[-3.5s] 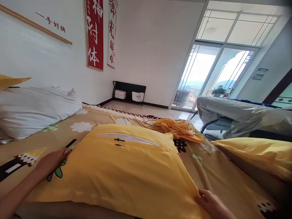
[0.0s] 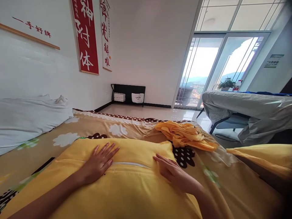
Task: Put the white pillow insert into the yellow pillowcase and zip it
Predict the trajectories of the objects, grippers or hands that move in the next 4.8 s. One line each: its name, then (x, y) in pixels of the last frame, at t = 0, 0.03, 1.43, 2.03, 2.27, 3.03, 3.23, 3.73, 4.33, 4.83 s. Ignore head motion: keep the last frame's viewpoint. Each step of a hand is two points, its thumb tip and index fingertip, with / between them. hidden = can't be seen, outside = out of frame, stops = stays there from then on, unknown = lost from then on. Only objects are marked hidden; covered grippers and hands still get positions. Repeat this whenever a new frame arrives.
pillow in yellow zippered pillowcase: (120, 182) (120, 182) (115, 178) (115, 175) (114, 176) (114, 179) stops
left hand: (111, 159)/(119, 148) (111, 158)/(119, 148) (162, 194)/(161, 189) (166, 179)/(164, 177) (165, 181)/(165, 181) (165, 181)/(165, 183) (164, 179)/(165, 181) (164, 178)/(163, 177) (163, 176)/(163, 178) (163, 174)/(161, 178)
right hand: (160, 171)/(154, 158) (161, 172)/(156, 160) (174, 184)/(177, 186) (173, 183)/(173, 188) (173, 184)/(175, 189) (177, 182)/(173, 177) (173, 186)/(171, 179) (168, 181)/(170, 181) (168, 181)/(171, 181) (168, 182)/(173, 180)

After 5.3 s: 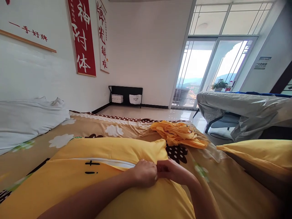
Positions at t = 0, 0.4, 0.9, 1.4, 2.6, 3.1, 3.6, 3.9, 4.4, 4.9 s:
pillow in yellow zippered pillowcase: (109, 178) (109, 178) (111, 183) (111, 184) (87, 183) (89, 184) (90, 182) (90, 180) (92, 179) (92, 178)
left hand: (159, 175)/(155, 173) (155, 170)/(153, 173) (133, 164)/(131, 168) (129, 165)/(126, 168) (93, 163)/(93, 168) (80, 160)/(78, 166) (67, 161)/(62, 166) (59, 162)/(53, 166) (52, 161)/(47, 164) (47, 160)/(42, 164)
right hand: (158, 177)/(163, 176) (160, 176)/(163, 175) (160, 176)/(162, 175) (138, 171)/(136, 176) (101, 175)/(93, 168) (102, 178)/(91, 170) (99, 178)/(91, 171) stops

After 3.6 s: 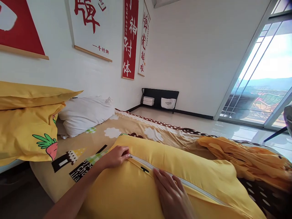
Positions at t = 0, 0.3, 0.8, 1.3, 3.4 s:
pillow in yellow zippered pillowcase: (153, 186) (154, 184) (154, 183) (154, 182) (160, 167)
left hand: (130, 156)/(126, 159) (124, 154)/(119, 156) (119, 151)/(114, 152) (115, 149)/(110, 151) (107, 125)/(106, 131)

